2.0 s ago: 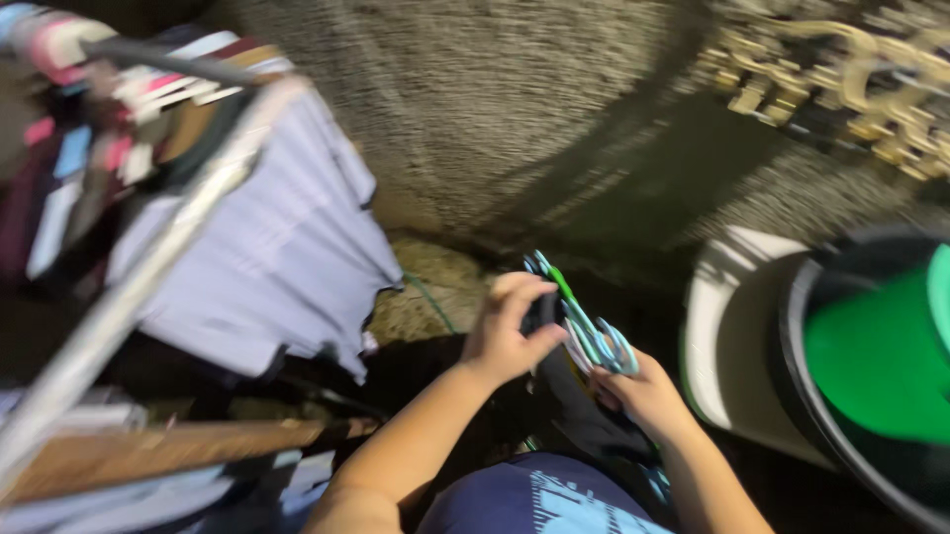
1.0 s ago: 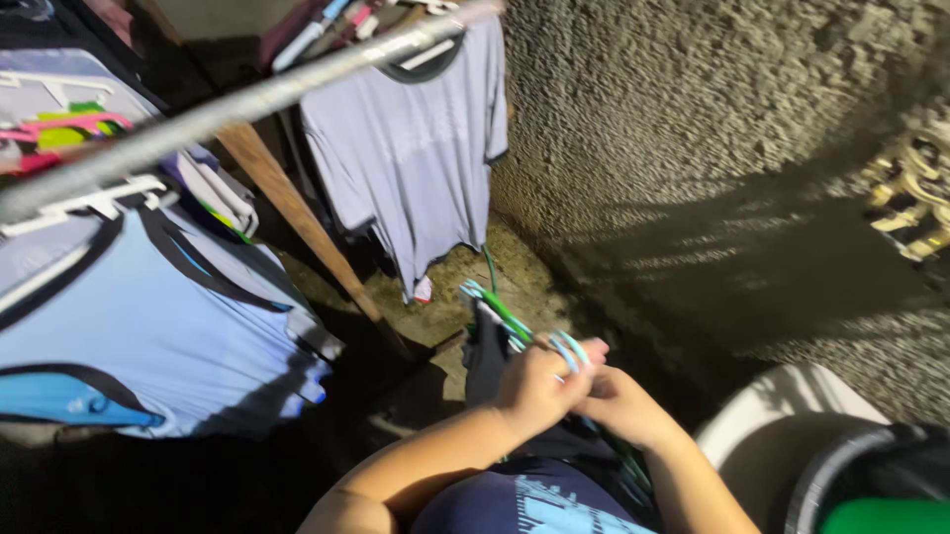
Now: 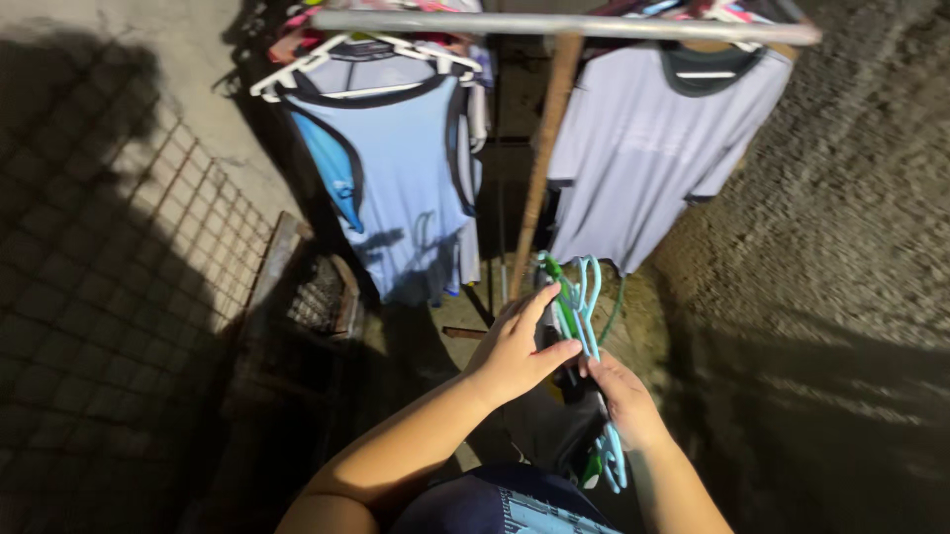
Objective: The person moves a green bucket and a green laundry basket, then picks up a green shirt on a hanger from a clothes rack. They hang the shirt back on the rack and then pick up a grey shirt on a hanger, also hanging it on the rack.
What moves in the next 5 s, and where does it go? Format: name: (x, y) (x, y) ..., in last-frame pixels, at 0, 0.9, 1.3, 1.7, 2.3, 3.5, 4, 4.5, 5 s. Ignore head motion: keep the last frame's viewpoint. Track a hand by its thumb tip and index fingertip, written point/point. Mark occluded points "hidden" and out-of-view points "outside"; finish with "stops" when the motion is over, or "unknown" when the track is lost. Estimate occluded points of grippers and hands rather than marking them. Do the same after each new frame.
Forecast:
bunch of shirts on hangers with green sleeveless shirt: (576, 356) (394, 272) (330, 241) (350, 182) (356, 188) (387, 201) stops
left hand: (574, 348)/(557, 288) (336, 298)/(325, 289) (284, 198)/(259, 194) (272, 123)/(255, 114) (316, 153)/(295, 108) (393, 325)/(387, 285) (445, 378)/(454, 346) (599, 471)/(619, 434) (608, 462)/(622, 421)
right hand: (593, 359)/(580, 370) (351, 279)/(350, 272) (338, 212)/(342, 167) (405, 190)/(415, 154) (430, 158)/(441, 117) (519, 348)/(561, 310) (575, 433)/(598, 400) outside/(686, 501) (693, 533)/(709, 492)

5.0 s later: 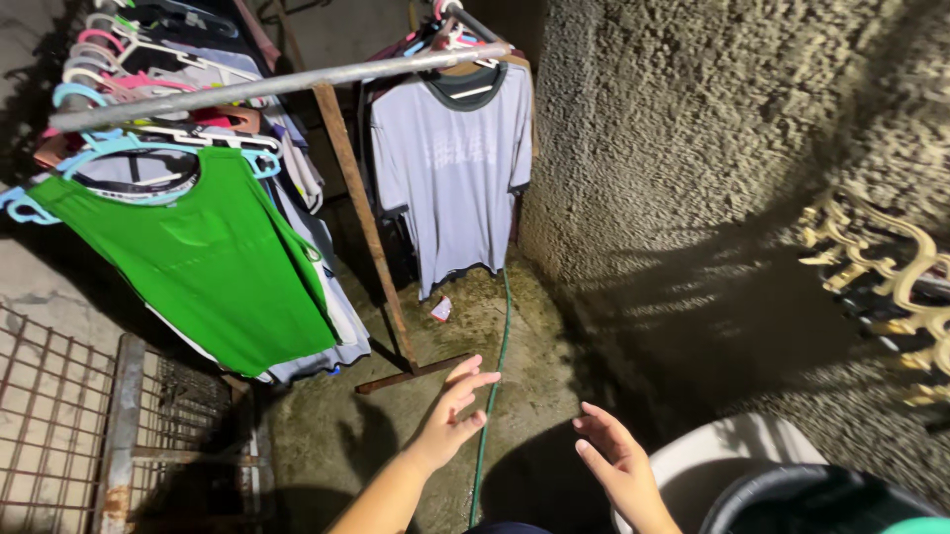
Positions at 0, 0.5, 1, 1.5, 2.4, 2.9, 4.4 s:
grey T-shirt with dark collar on white hanger: (456, 171) (456, 171) (456, 171) (462, 179) (473, 175) (506, 190) (515, 200)
brown shirt on white hanger: (460, 70) (460, 70) (460, 70) (460, 70) (460, 70) (460, 70) (486, 88)
left hand: (486, 415)/(494, 378) (400, 298)/(431, 273) (393, 234)/(418, 216) (426, 207)/(430, 179) (432, 200)/(440, 176) (448, 202)/(456, 178) (447, 88)/(440, 71)
right hand: (581, 448)/(584, 409) (532, 351)/(534, 320) (478, 247)/(483, 220) (470, 137)/(481, 117) (493, 109)/(497, 84) (513, 126)/(522, 93) (518, 175)/(522, 157)

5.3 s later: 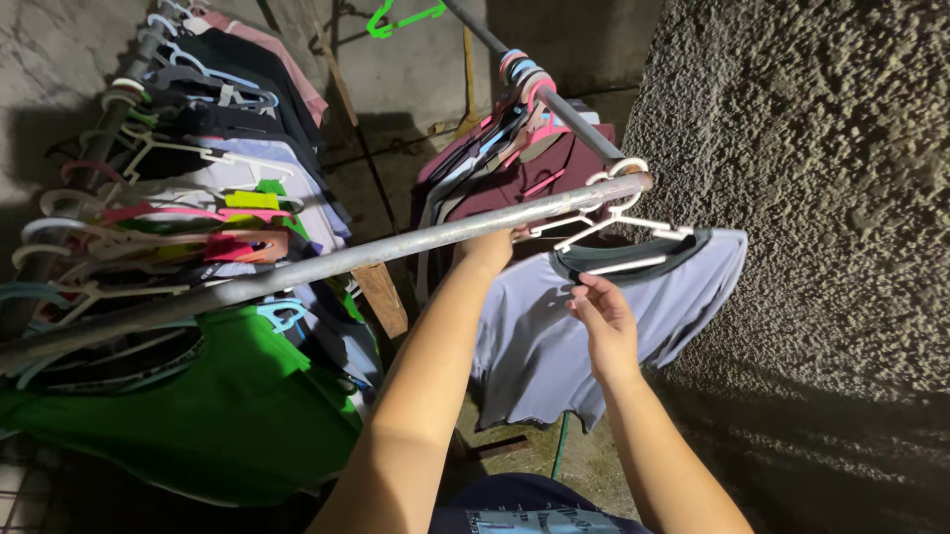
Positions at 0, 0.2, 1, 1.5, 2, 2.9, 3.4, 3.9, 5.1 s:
bunch of shirts on hangers with green sleeveless shirt: (215, 408) (215, 408) (215, 408) (215, 408) (215, 408) (215, 408) (300, 368) (272, 395) outside
grey T-shirt with dark collar on white hanger: (579, 326) (571, 320) (607, 292) (567, 312) stops
brown shirt on white hanger: (557, 237) (558, 226) (574, 224) (520, 252) stops
left hand: (518, 219)/(525, 223) (521, 208)/(523, 211) (583, 283)/(582, 251) (601, 480)/(606, 468) outside (220, 401)/(153, 368) (215, 281)/(196, 280) (159, 317)/(146, 318) outside
right hand: (581, 299)/(582, 280) (585, 296)/(586, 277) (558, 329)/(575, 287) (569, 434)/(607, 384) outside/(587, 453) outside/(528, 487) outside/(435, 500) outside/(438, 507) outside

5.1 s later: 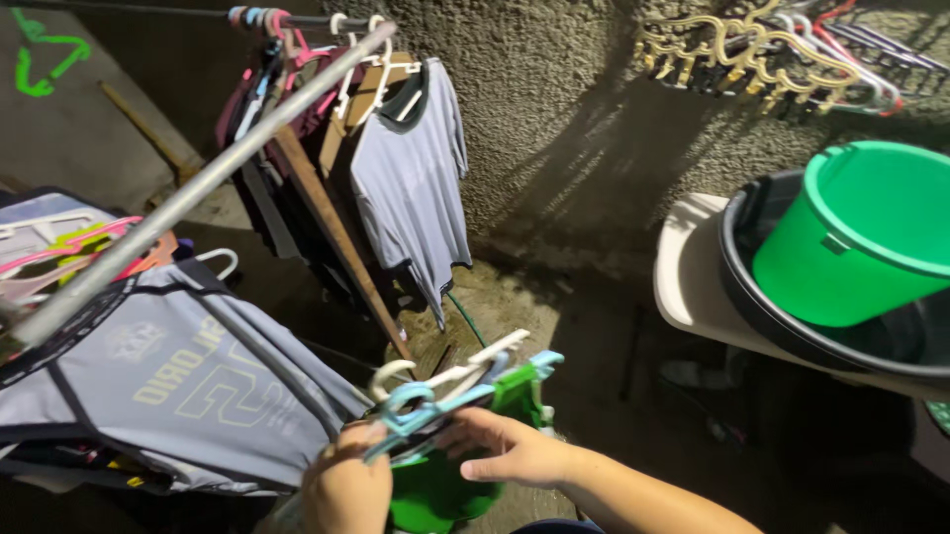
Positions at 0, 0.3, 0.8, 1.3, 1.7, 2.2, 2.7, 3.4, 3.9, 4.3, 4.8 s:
bunch of shirts on hangers with green sleeveless shirt: (460, 438) (541, 426) (602, 394) (653, 401) (649, 403) (575, 368) (514, 316) (494, 302) (519, 291) (523, 278) (471, 314)
left hand: (376, 434)/(375, 433) (492, 447)/(481, 423) (622, 396)/(625, 381) (699, 385)/(693, 365) (699, 378)/(691, 360) (602, 345)/(599, 338) (540, 295)/(541, 289) (504, 280)/(503, 278) (535, 259)/(530, 259) (528, 242)/(523, 238) (460, 277)/(455, 270)
right hand: (466, 473)/(438, 416) (518, 429)/(497, 411) (633, 357)/(606, 357) (728, 415)/(697, 357) (722, 402)/(681, 355) (606, 353)/(584, 326) (546, 301)/(527, 270) (537, 252)/(508, 238) (561, 248)/(559, 263) (556, 263)/(546, 261) (499, 287)/(483, 294)

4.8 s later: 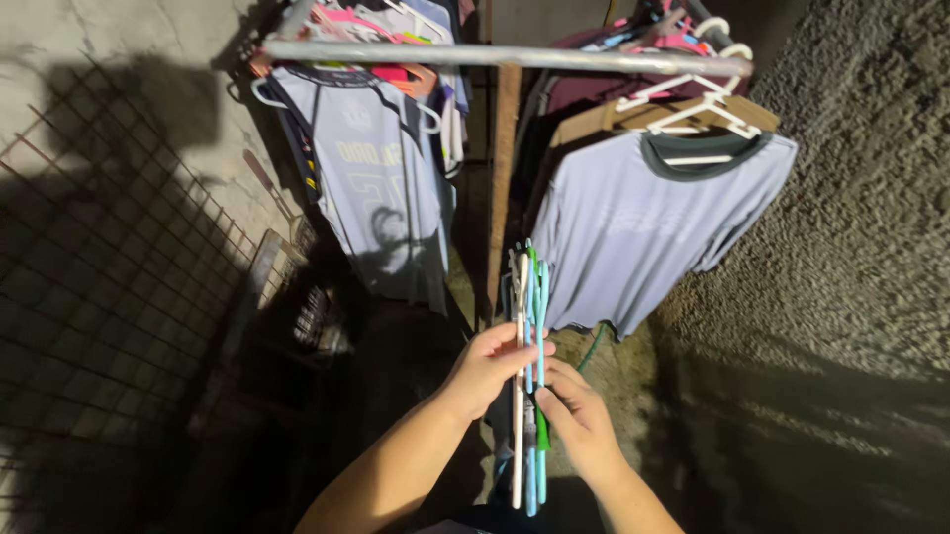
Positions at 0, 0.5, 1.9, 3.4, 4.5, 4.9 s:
bunch of shirts on hangers with green sleeveless shirt: (528, 378) (423, 332) (344, 262) (355, 235) stops
left hand: (532, 346)/(543, 337) (436, 339)/(428, 316) (286, 177)/(292, 162) (376, 368)/(377, 335) (500, 342)/(572, 369) (471, 297)/(535, 332)
right hand: (543, 396)/(529, 381) (458, 329)/(472, 288) (367, 181)/(378, 168) (465, 402)/(490, 359) (614, 493)/(656, 459) (595, 438)/(635, 408)

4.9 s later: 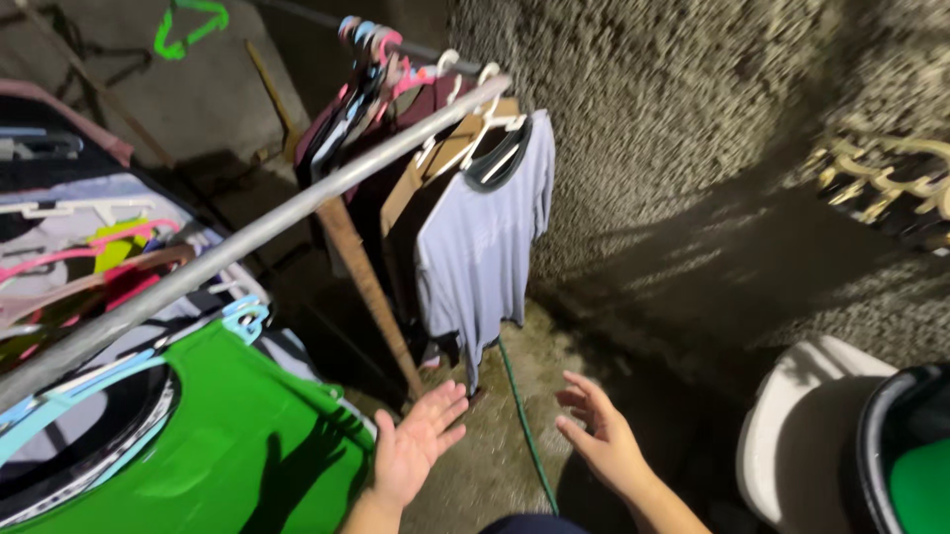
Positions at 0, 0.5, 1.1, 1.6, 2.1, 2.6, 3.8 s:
left hand: (375, 410)/(451, 386) (392, 387)/(463, 376) (426, 378)/(490, 352) (400, 437)/(466, 372) (396, 464)/(465, 391) (324, 494)/(402, 408) (195, 519)/(301, 436)
right hand: (558, 424)/(564, 375) (563, 419)/(572, 373) (603, 386)/(599, 351) (580, 384)/(565, 352) (566, 401)/(549, 368) (534, 407)/(518, 369) (441, 434)/(432, 387)

